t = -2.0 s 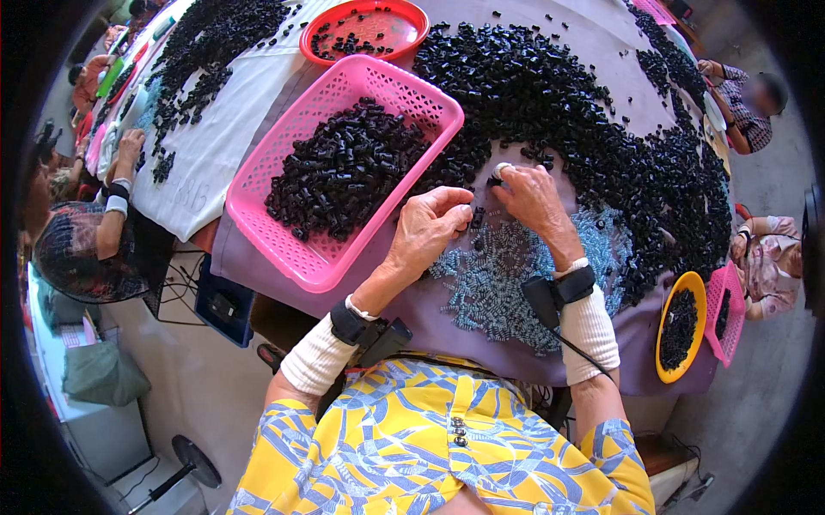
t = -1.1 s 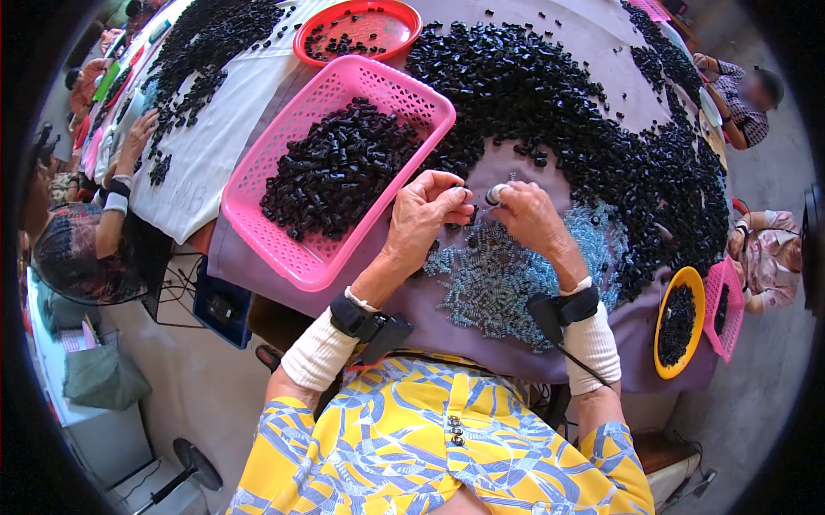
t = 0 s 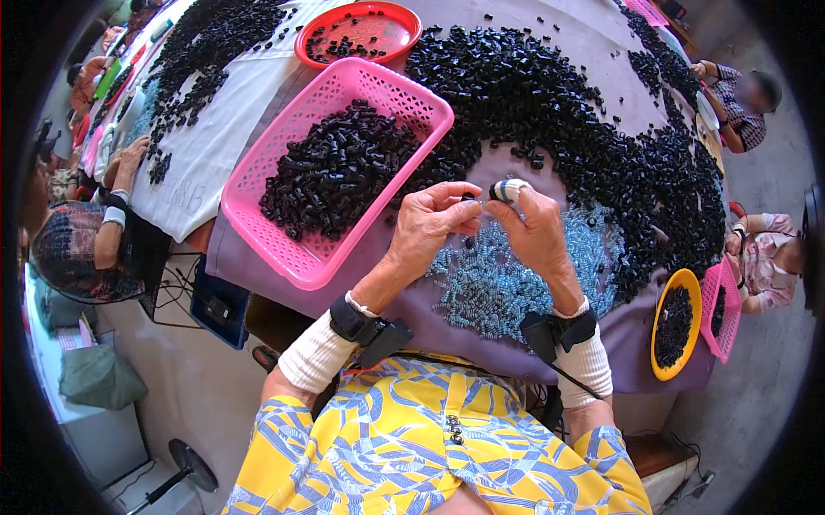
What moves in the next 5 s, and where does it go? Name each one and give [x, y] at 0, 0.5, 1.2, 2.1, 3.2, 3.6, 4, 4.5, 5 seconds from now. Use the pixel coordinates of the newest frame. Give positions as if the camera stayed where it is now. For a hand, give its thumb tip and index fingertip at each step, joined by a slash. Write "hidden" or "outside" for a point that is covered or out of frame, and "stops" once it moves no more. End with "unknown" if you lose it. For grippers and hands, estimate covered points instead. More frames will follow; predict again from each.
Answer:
small black plastic cap: [467, 198] [469, 207] [470, 209] [452, 184] [396, 162] [403, 162] [404, 165] [405, 167] [422, 143]
left hand: [474, 204]/[477, 193] [473, 212]/[476, 199] [473, 217]/[478, 199] [455, 196]/[458, 176] [402, 167]/[403, 156] [406, 169]/[410, 153] [411, 172]/[409, 154] [411, 173]/[412, 157] [428, 152]/[427, 136]
right hand: [489, 207]/[497, 202] [482, 208]/[492, 205] [482, 207]/[488, 204] [501, 183]/[500, 180] [484, 206]/[495, 185] [479, 214]/[492, 188] [482, 210]/[496, 190] [481, 210]/[492, 192] [482, 206]/[498, 203]

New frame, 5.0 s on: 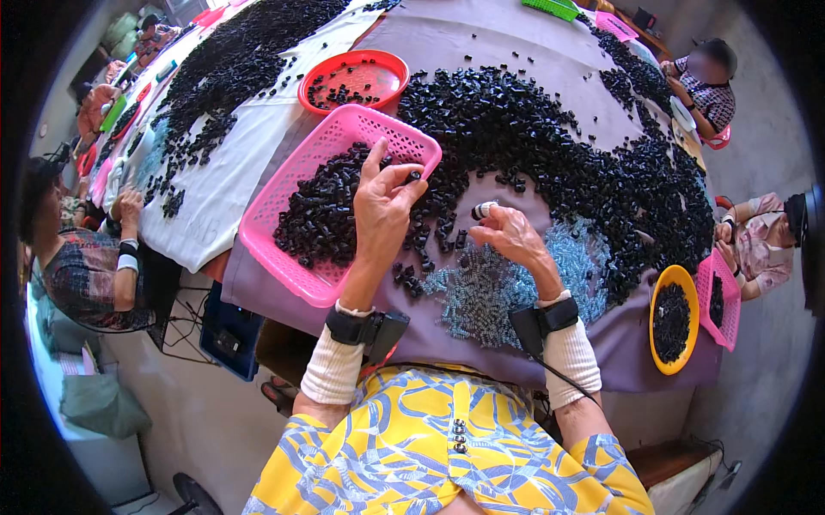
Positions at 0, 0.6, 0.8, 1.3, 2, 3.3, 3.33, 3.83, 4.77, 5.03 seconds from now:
small black plastic cap: [415, 175] [424, 155] [428, 158] [426, 174] [369, 165] [444, 211] [447, 212] [458, 210] [469, 218] [470, 215]
left hand: [421, 182]/[419, 169] [432, 159]/[429, 149] [435, 164]/[430, 152] [432, 178]/[431, 167] [377, 167]/[380, 155] [450, 216]/[452, 206] [453, 216]/[455, 208] [464, 217]/[467, 206] [471, 224]/[472, 213] [475, 223]/[475, 212]
right hand: [473, 229]/[487, 225] [474, 231]/[489, 230] [475, 232]/[488, 234] [481, 230]/[485, 233] [500, 210]/[504, 215] [480, 228]/[487, 216] [479, 227]/[485, 214] [478, 220]/[482, 213] [484, 231]/[493, 229] [492, 222]/[498, 212]

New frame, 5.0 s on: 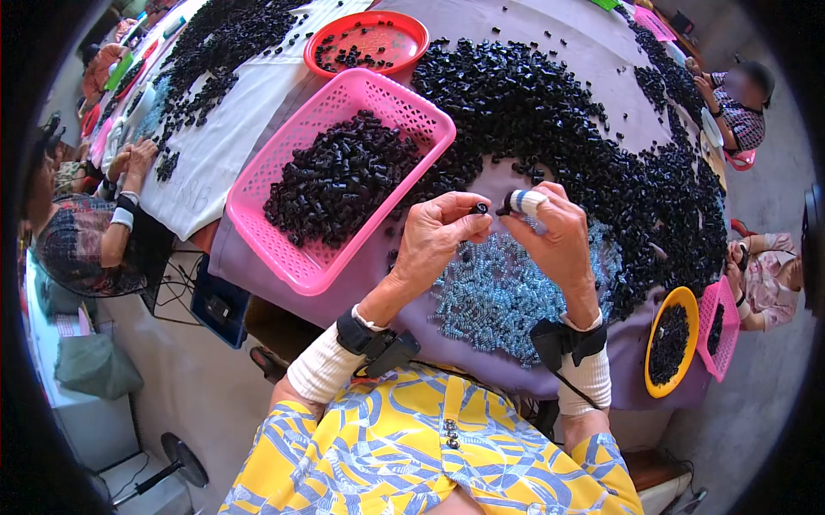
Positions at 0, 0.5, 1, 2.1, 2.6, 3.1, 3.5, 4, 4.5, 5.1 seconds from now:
small black plastic cap: [480, 209] [484, 214] [487, 216] [493, 215] [491, 219] [494, 222] [493, 221] [499, 210] [501, 214] [500, 222]
left hand: [483, 218]/[486, 205] [482, 224]/[486, 207] [481, 225]/[490, 208] [487, 227]/[494, 208] [484, 230]/[491, 213] [486, 233]/[497, 217] [484, 230]/[494, 216] [492, 214]/[499, 205] [486, 205]/[498, 216] [487, 211]/[495, 223]
right hand: [503, 221]/[512, 211] [496, 219]/[504, 209] [500, 222]/[507, 212] [505, 223]/[513, 216] [506, 230]/[511, 224] [507, 235]/[511, 232] [504, 236]/[508, 232] [492, 225]/[505, 216] [495, 221]/[510, 218] [493, 227]/[512, 222]

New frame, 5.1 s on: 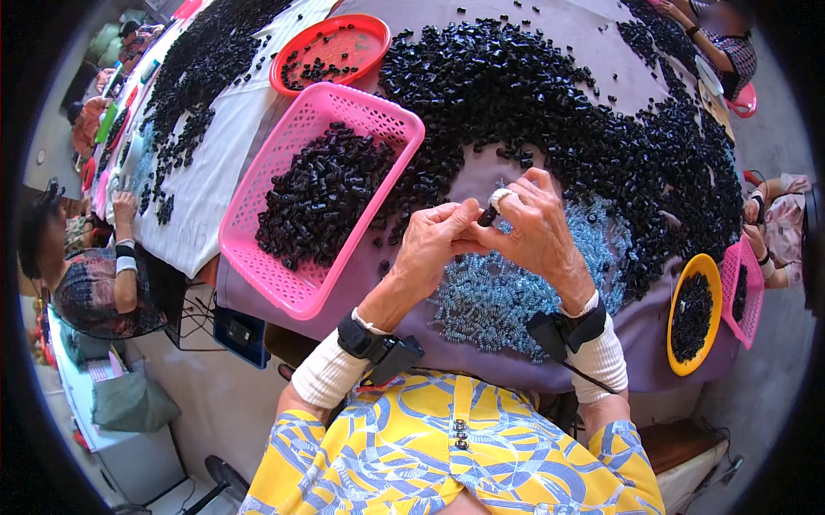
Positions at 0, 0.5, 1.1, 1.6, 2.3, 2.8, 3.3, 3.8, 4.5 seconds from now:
left hand: [470, 207]/[482, 219] [475, 210]/[487, 226] [459, 205]/[475, 223] [406, 182]/[427, 194] [332, 180]/[354, 182] [325, 193]/[344, 193] [396, 203]/[412, 205] [434, 216]/[441, 215] [436, 192]/[445, 186]
right hand: [480, 223]/[500, 215] [483, 229]/[504, 222] [481, 222]/[506, 218] [650, 216]/[662, 228] [600, 205]/[615, 204] [461, 188]/[474, 174] [460, 234]/[462, 226] [469, 215]/[475, 207] [517, 175]/[523, 170]

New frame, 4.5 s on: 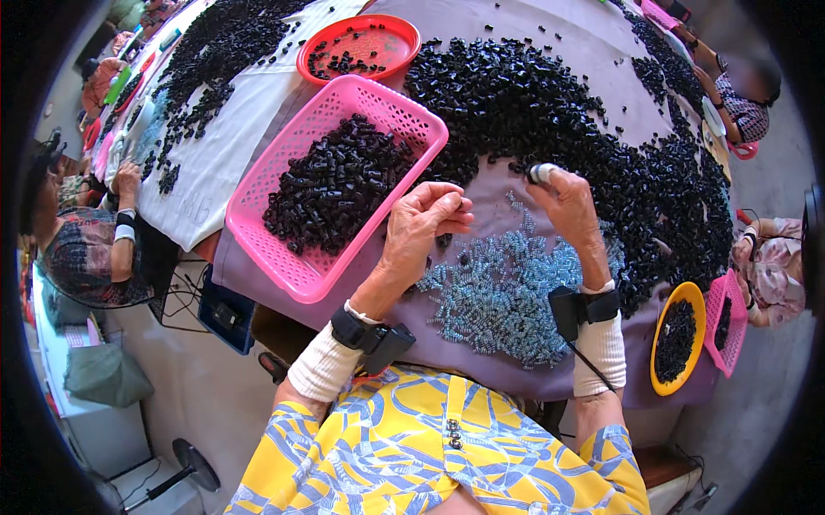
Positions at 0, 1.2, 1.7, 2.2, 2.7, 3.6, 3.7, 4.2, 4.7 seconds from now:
small black plastic cap: [530, 178] [466, 212] [472, 210] [473, 217] stops
left hand: [452, 195]/[460, 191] [469, 218]/[474, 210] [475, 219]/[479, 204] [474, 227]/[478, 208] stops
right hand: [526, 190]/[533, 185] [483, 222]/[491, 215] [490, 211]/[497, 206] [496, 220]/[496, 218] [485, 226]/[501, 217] [483, 215]/[490, 212] stops

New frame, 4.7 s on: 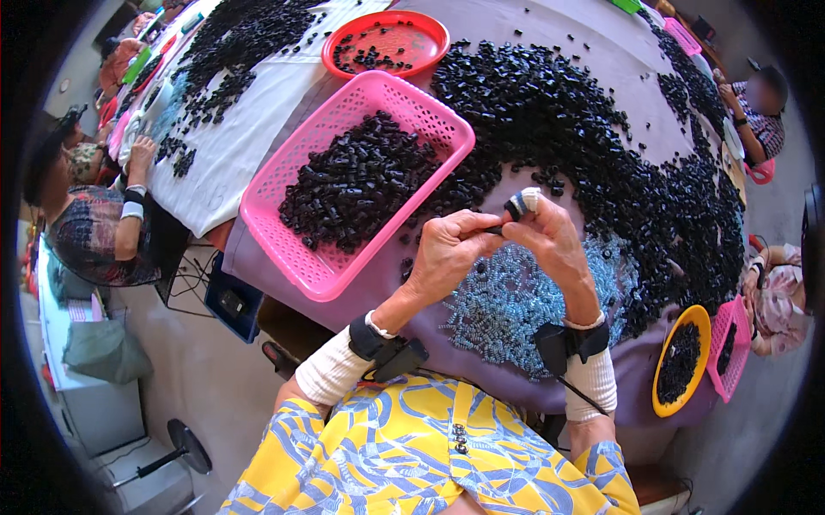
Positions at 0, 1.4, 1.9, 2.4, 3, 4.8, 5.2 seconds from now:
small black plastic cap: [494, 229] [491, 231] [417, 176] [421, 185] [403, 185] [389, 57] [443, 171]
left hand: [493, 238]/[500, 221] [488, 239]/[494, 223] [425, 188]/[423, 173] [426, 194]/[425, 183] [409, 193]/[410, 177] [390, 67]/[406, 57] [445, 178]/[452, 167]
right hand: [504, 228]/[507, 220] [500, 227]/[504, 221] [512, 213]/[521, 218] [511, 213]/[517, 217] [506, 226]/[514, 218] [447, 399]/[453, 384] [455, 401]/[454, 385]

